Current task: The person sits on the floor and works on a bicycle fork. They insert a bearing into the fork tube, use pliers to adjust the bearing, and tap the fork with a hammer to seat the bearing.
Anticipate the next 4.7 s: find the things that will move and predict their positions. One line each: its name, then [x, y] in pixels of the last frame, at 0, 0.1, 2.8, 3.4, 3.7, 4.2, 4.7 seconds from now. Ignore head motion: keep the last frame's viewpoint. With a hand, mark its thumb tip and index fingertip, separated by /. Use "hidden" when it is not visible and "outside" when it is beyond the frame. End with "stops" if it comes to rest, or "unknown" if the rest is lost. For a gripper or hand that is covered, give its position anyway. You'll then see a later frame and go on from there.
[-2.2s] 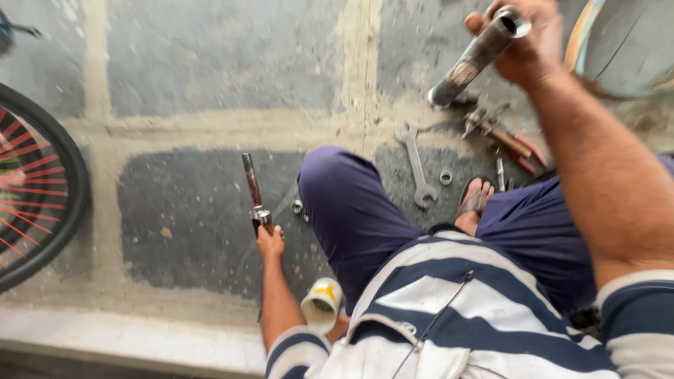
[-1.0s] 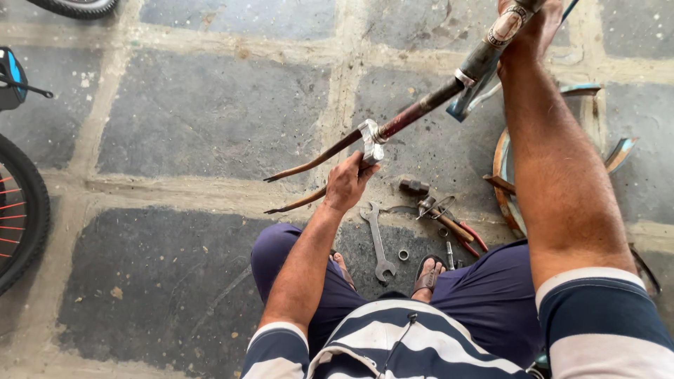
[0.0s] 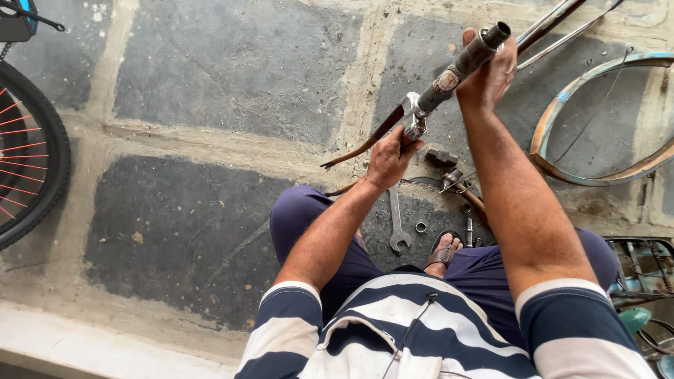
rusty bicycle fork with chrome crown: [412, 116] [405, 117] hidden [332, 138] [335, 138] stops
worn blue bicycle frame: [463, 68] [456, 70] hidden [431, 88] [453, 80] [515, 40] [510, 41]
ball bearing ring: [421, 226] [421, 226] hidden hidden [432, 87] [428, 87] [421, 89]
right hand: [470, 33]/[486, 37] [461, 47]/[476, 43] [417, 241]/[418, 240] [423, 187]/[427, 168] [421, 99]/[423, 74] [418, 101]/[418, 75] [416, 108]/[413, 72]

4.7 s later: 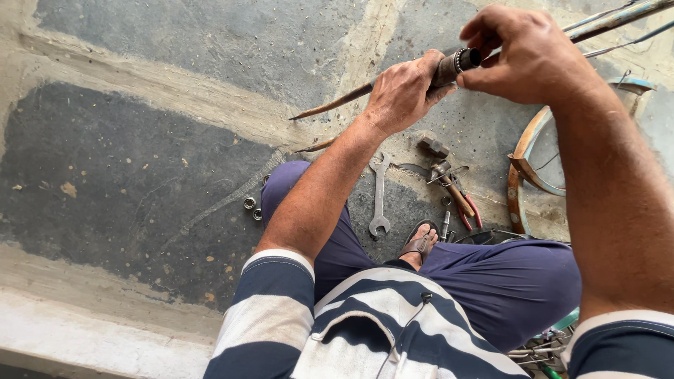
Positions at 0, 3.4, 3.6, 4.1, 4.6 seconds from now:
rusty bicycle fork with chrome crown: [352, 96] [405, 127] [356, 116] [373, 103] [375, 101]
worn blue bicycle frame: [584, 29] [448, 103] [529, 87] [585, 59] [585, 61]
ball bearing ring: [460, 60] [452, 87] [439, 86] [451, 80] [452, 80]
chrome threaded headset cup: hidden hidden [479, 52] [472, 78] [467, 79]
left hand: [450, 88]/[438, 68] [435, 114]/[426, 71] [444, 119]/[430, 89] [451, 102]/[435, 85] [450, 102]/[435, 85]
right hand: [466, 80]/[470, 36] [454, 68]/[466, 53] [464, 63]/[484, 38] [465, 99]/[463, 63] [462, 96]/[455, 65]

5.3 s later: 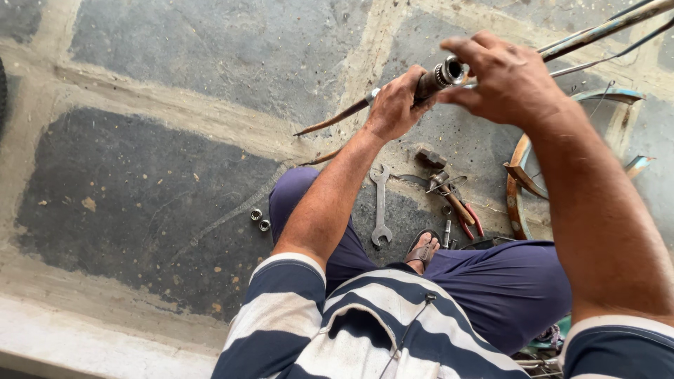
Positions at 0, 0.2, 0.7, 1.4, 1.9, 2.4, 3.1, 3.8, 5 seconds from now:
worn blue bicycle frame: [553, 52] [554, 48] [561, 48] [547, 58] [548, 54] [549, 55] [535, 59] [540, 53] [548, 53]
right hand: [435, 90]/[450, 47] [441, 91]/[465, 56] [444, 83]/[475, 74] [435, 83]/[464, 55] [442, 86]/[470, 65] [443, 82]/[475, 82] [434, 85]/[465, 75] [441, 84]/[467, 70] [454, 95]/[458, 57]

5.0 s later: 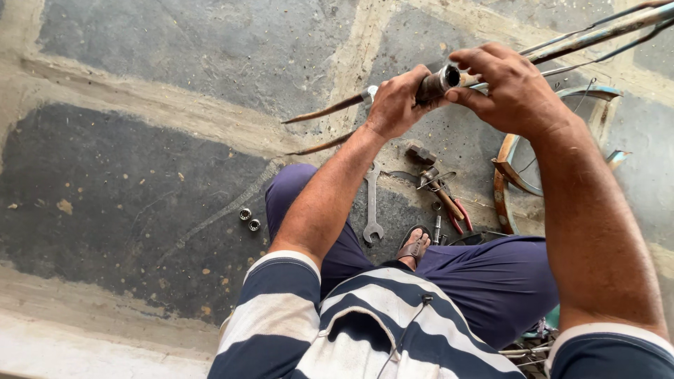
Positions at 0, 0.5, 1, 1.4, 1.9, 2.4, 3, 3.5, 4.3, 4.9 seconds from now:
rusty bicycle fork with chrome crown: [368, 96] [372, 95] [371, 100] [375, 101] [374, 102] [375, 99] [378, 103] stops
worn blue bicycle frame: [542, 56] [537, 54] [537, 51] [539, 49] [545, 42] [545, 44] [547, 48] [543, 50] [539, 52] [548, 54]
chrome threaded headset cup: [449, 77] [452, 72] [454, 69] [456, 68] [455, 62] [456, 65] [461, 65] stops
right hand: [453, 94]/[458, 57] [439, 89]/[455, 69] [440, 87]/[462, 63] [438, 85]/[457, 53] [446, 85]/[473, 71] [429, 74]/[450, 52] [442, 77]/[470, 66] [449, 76]/[482, 83] [436, 84]/[455, 59] [444, 76]/[471, 69]

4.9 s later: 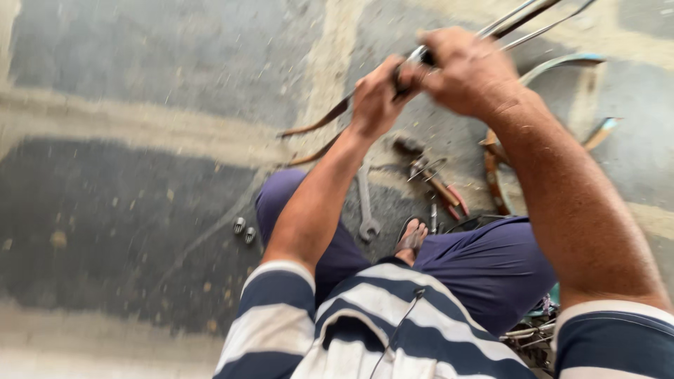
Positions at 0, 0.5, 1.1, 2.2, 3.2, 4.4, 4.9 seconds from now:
rusty bicycle fork with chrome crown: [345, 104] [346, 119] [346, 118] [344, 110] [374, 94] [370, 89] [371, 83]
worn blue bicycle frame: [508, 28] [518, 38] [513, 36] [507, 31] [504, 56] [457, 69] [473, 55]
chrome threaded headset cup: [423, 56] [420, 70] [419, 65] [421, 63] [469, 31] hidden [457, 18]
left hand: [421, 85]/[406, 64] [427, 93]/[405, 81] [420, 90]/[402, 78] [418, 85]/[398, 74] [502, 50]/[469, 24] [455, 38]/[428, 33] [487, 33]/[461, 30]
right hand: [404, 66]/[432, 55] [413, 84]/[421, 59] [407, 77]/[426, 70] [409, 87]/[423, 49] [370, 118]/[376, 102] [367, 112]/[363, 100] [367, 103]/[370, 88]

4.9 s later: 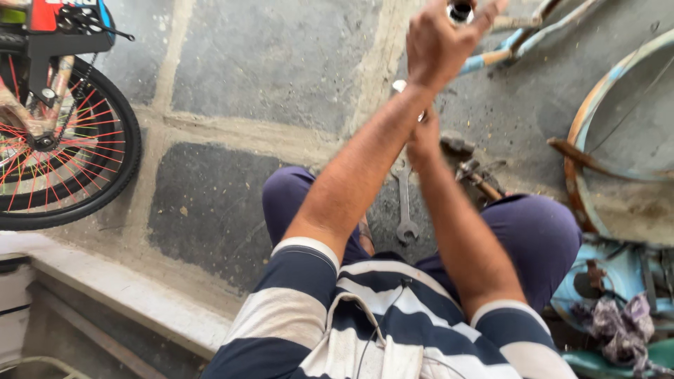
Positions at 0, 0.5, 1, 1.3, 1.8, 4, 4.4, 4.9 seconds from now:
rusty bicycle fork with chrome crown: [403, 93] [413, 90] [423, 101] hidden hidden [431, 110] [412, 98] [428, 138]
worn blue bicycle frame: [508, 40] [521, 13] [512, 18] [513, 15] [517, 26] [451, 46] [425, 38] [485, 64]
chrome threaded headset cup: [460, 11] [475, 5] outside outside [458, 8] [420, 14] outside [449, 67]
left hand: [498, 15]/[475, 20] [502, 3]/[486, 8] outside/[478, 5] outside [496, 5]/[474, 11] [448, 21]/[436, 4] [432, 4]/outside [458, 96]/[451, 90]
right hand: [398, 112]/[407, 98] [404, 113]/[399, 84] [404, 109]/[408, 80] [392, 96]/[416, 76] [388, 106]/[409, 84] [636, 286]/[643, 287] [476, 262]/[485, 255] [550, 265]/[548, 265]

